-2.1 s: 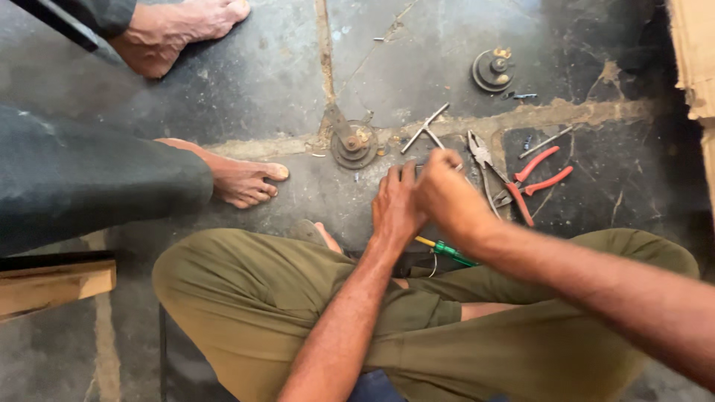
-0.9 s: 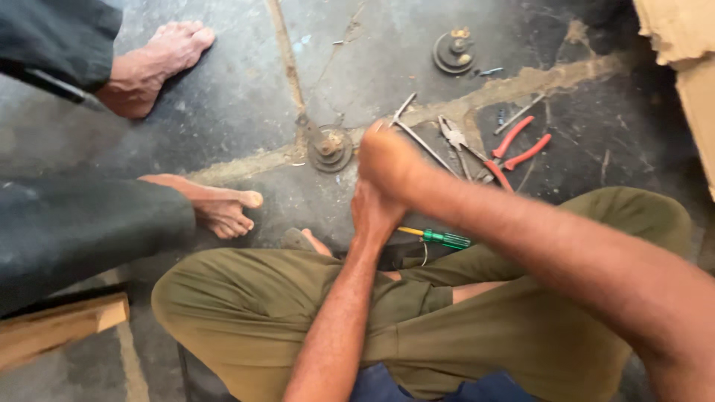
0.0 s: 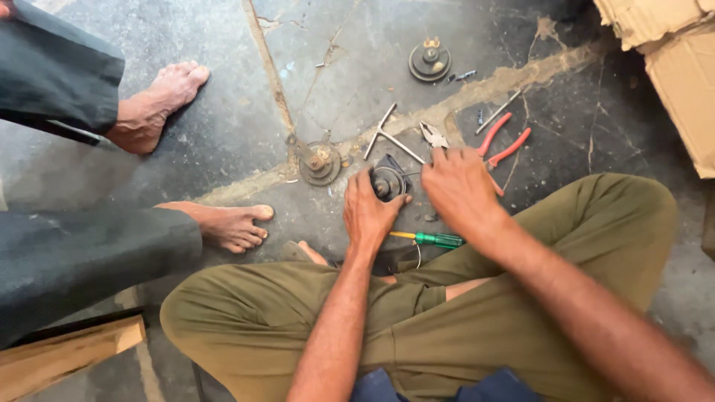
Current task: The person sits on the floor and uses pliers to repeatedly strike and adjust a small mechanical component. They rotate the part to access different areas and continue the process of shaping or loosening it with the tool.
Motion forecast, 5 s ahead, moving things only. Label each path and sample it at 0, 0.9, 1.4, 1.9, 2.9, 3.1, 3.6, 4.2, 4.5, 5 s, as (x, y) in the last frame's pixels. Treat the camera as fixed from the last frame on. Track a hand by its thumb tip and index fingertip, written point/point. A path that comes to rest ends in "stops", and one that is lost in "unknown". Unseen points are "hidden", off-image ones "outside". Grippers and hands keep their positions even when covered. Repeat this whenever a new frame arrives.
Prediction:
black round horn component: (387, 182) (385, 193) (383, 189) (380, 187) (378, 186) (377, 185) (378, 183) (362, 180) (356, 170) (358, 167)
thin metal rod: (414, 174) (402, 191) (412, 177) (411, 178) (410, 182) (409, 179) (422, 165) (427, 159) (411, 184) (401, 200)
left hand: (408, 199)/(368, 167) (411, 189)/(365, 173) (402, 201)/(361, 174) (399, 203)/(354, 175) (398, 201)/(360, 164) (398, 200)/(362, 163) (396, 201)/(367, 162) (349, 175)/(363, 178) (351, 170)/(350, 163) (374, 170)/(345, 151)
right hand: (440, 185)/(440, 179) (424, 209)/(418, 187) (444, 174)/(425, 171) (419, 181)/(420, 181) (432, 203)/(422, 183) (427, 198)/(419, 181) (444, 189)/(429, 169) (444, 178)/(440, 147) (432, 202)/(422, 172) (426, 209)/(412, 193)

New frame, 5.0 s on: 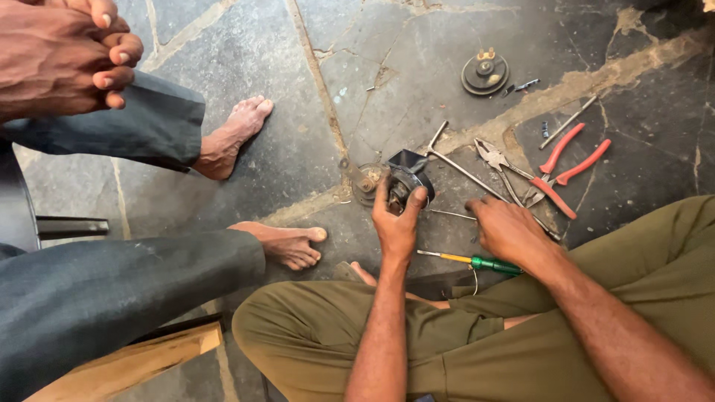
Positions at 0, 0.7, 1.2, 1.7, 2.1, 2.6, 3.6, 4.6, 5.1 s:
black round horn component: (407, 185) (404, 184) (425, 203) (432, 196) (434, 193) (441, 193) (435, 196) (442, 186) (425, 189)
combination pliers with one red handle: (506, 171) (506, 171) (506, 171) (506, 171) (503, 170) (484, 205) (488, 192) (499, 171) (494, 183)
thin metal rod: (456, 214) (459, 217) (485, 198) (499, 203) (471, 215) stops
left hand: (421, 190)/(394, 168) (403, 188)/(389, 175) (449, 208)/(405, 179) (452, 211)/(414, 180) (449, 210)/(419, 176) (453, 213)/(428, 175) (453, 197)/(430, 172) (460, 189)/(425, 173) (444, 186)/(408, 170)
right hand: (487, 223)/(471, 205) (482, 224)/(471, 209) (504, 205)/(499, 189) (509, 210)/(513, 186) (515, 215)/(531, 173) (483, 225)/(491, 193) (490, 201)/(496, 210) (494, 196)/(493, 207) (493, 206)/(500, 181)

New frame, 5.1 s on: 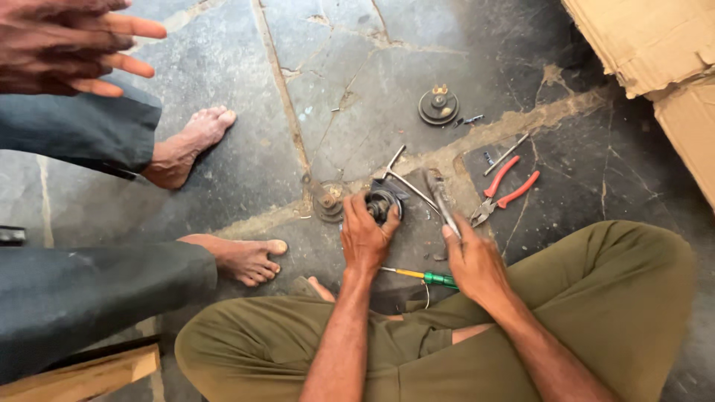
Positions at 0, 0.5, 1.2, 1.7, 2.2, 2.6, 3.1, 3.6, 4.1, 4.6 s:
black round horn component: (382, 205) (399, 210) (381, 248) (363, 237) (391, 219) (388, 214) (388, 220) (394, 226) stops
combination pliers with one red handle: (444, 204) (471, 190) (467, 242) (472, 239) (474, 151) (466, 160) (472, 162) stops
thin metal rod: (437, 219) (437, 219) (437, 219) (437, 219) (437, 219) (437, 219) (426, 211) (443, 231) (442, 286) (383, 193)
left hand: (399, 204)/(366, 187) (417, 222)/(388, 189) (389, 269)/(368, 218) (372, 250)/(358, 238) (388, 219)/(376, 212) (394, 225)/(373, 201) (400, 242)/(375, 201) (382, 229)/(364, 212) (409, 240)/(419, 208) (378, 204)/(379, 193)
right hand: (443, 225)/(449, 203) (477, 226)/(488, 181) (525, 265)/(497, 224) (528, 257)/(509, 225) (478, 182)/(498, 162) (468, 194)/(490, 164) (462, 228)/(461, 226) (470, 245)/(467, 233) (440, 251)/(447, 247) (453, 189)/(478, 150)

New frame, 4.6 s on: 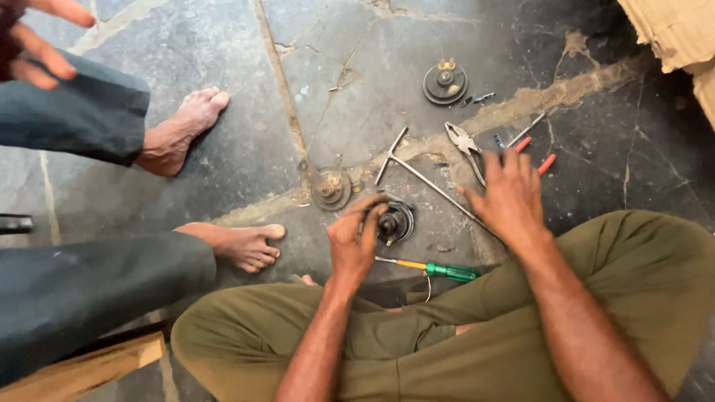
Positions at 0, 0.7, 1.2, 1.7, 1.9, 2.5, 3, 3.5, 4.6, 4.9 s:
black round horn component: (393, 221) (391, 205) (394, 211) (358, 238) stops
combination pliers with one red handle: (471, 153) (468, 153) (458, 166) (414, 223) (421, 216) (402, 221) (425, 211) (463, 161) (370, 209) (373, 214)
thin metal rod: (366, 210) (364, 196) (382, 203) (395, 202) (399, 202) (397, 205) (395, 207) (353, 204) hidden hidden
left hand: (376, 203)/(377, 192) (380, 201)/(384, 191) (389, 202)/(394, 192) (395, 208)/(401, 196) (398, 208)/(400, 199) (394, 211)/(399, 202) (394, 210)/(397, 200) (370, 198)/(372, 195) (369, 204)/(371, 188) (369, 204)/(369, 190)
right hand: (456, 184)/(482, 143) (475, 195)/(492, 156) (457, 184)/(469, 180) (448, 252)/(418, 202) (453, 254)/(427, 199) (443, 254)/(413, 200) (443, 244)/(435, 195) (457, 192)/(478, 165) (418, 232)/(375, 187) (418, 235)/(384, 190)

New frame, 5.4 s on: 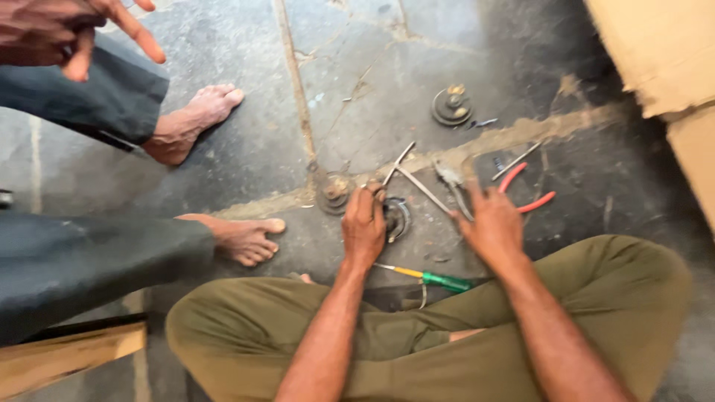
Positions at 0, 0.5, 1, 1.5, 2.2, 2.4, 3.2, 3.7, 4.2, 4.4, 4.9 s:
black round horn component: (394, 218) (423, 219) (474, 228) (535, 253) (536, 260) (515, 258) (420, 206) (396, 216) (380, 211) stops
thin metal rod: (378, 191) (426, 188) (492, 184) (534, 192) (595, 208) (570, 203) (498, 185) (467, 178) (465, 183) (419, 230) (425, 244)
left hand: (382, 194)/(380, 187) (422, 234)/(401, 186) (428, 257)/(404, 200) (445, 295)/(406, 216) (454, 302)/(429, 224) (438, 293)/(427, 217) (420, 236)/(394, 186) (395, 238)/(373, 193) (395, 217)/(350, 193) (393, 218)/(357, 195) (381, 240)/(371, 192)
right hand: (449, 214)/(469, 174) (418, 191)/(414, 179) (522, 166)/(500, 169) (573, 174)/(544, 175) (610, 192)/(581, 189) (446, 243)/(450, 211) (423, 235)/(431, 198) (462, 189)/(453, 187) (456, 190)/(450, 185) (412, 254)/(406, 241) (464, 230)/(482, 189)

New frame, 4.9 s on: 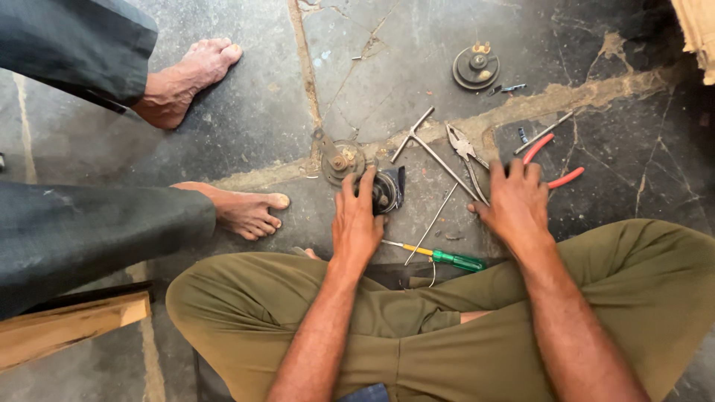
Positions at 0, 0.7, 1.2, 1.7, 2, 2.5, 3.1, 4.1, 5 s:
black round horn component: (384, 191) (393, 190) (389, 199) (398, 197) (403, 201) stops
combination pliers with one red handle: (473, 159) (500, 161) (446, 185) (506, 159) (531, 163) (531, 163) (533, 160) (526, 162) (519, 160)
thin metal rod: (431, 224) (431, 224) (431, 224) (431, 224) (438, 207) (435, 205) (435, 166) (434, 136) (450, 166)
left hand: (382, 220)/(370, 169) (398, 216)/(378, 177) (396, 218)/(374, 184) (409, 213)/(386, 193) (416, 249)/(418, 242) (403, 214)/(405, 202) (428, 193)/(432, 184) (422, 169)/(419, 144) (442, 170)/(449, 164)
right hand: (471, 208)/(493, 164) (491, 212)/(489, 183) (445, 218)/(456, 191) (493, 187)/(492, 182) (521, 183)/(511, 193) (529, 181)/(507, 175) (534, 180)/(509, 177) (526, 180)/(501, 190) (527, 174)/(499, 182)

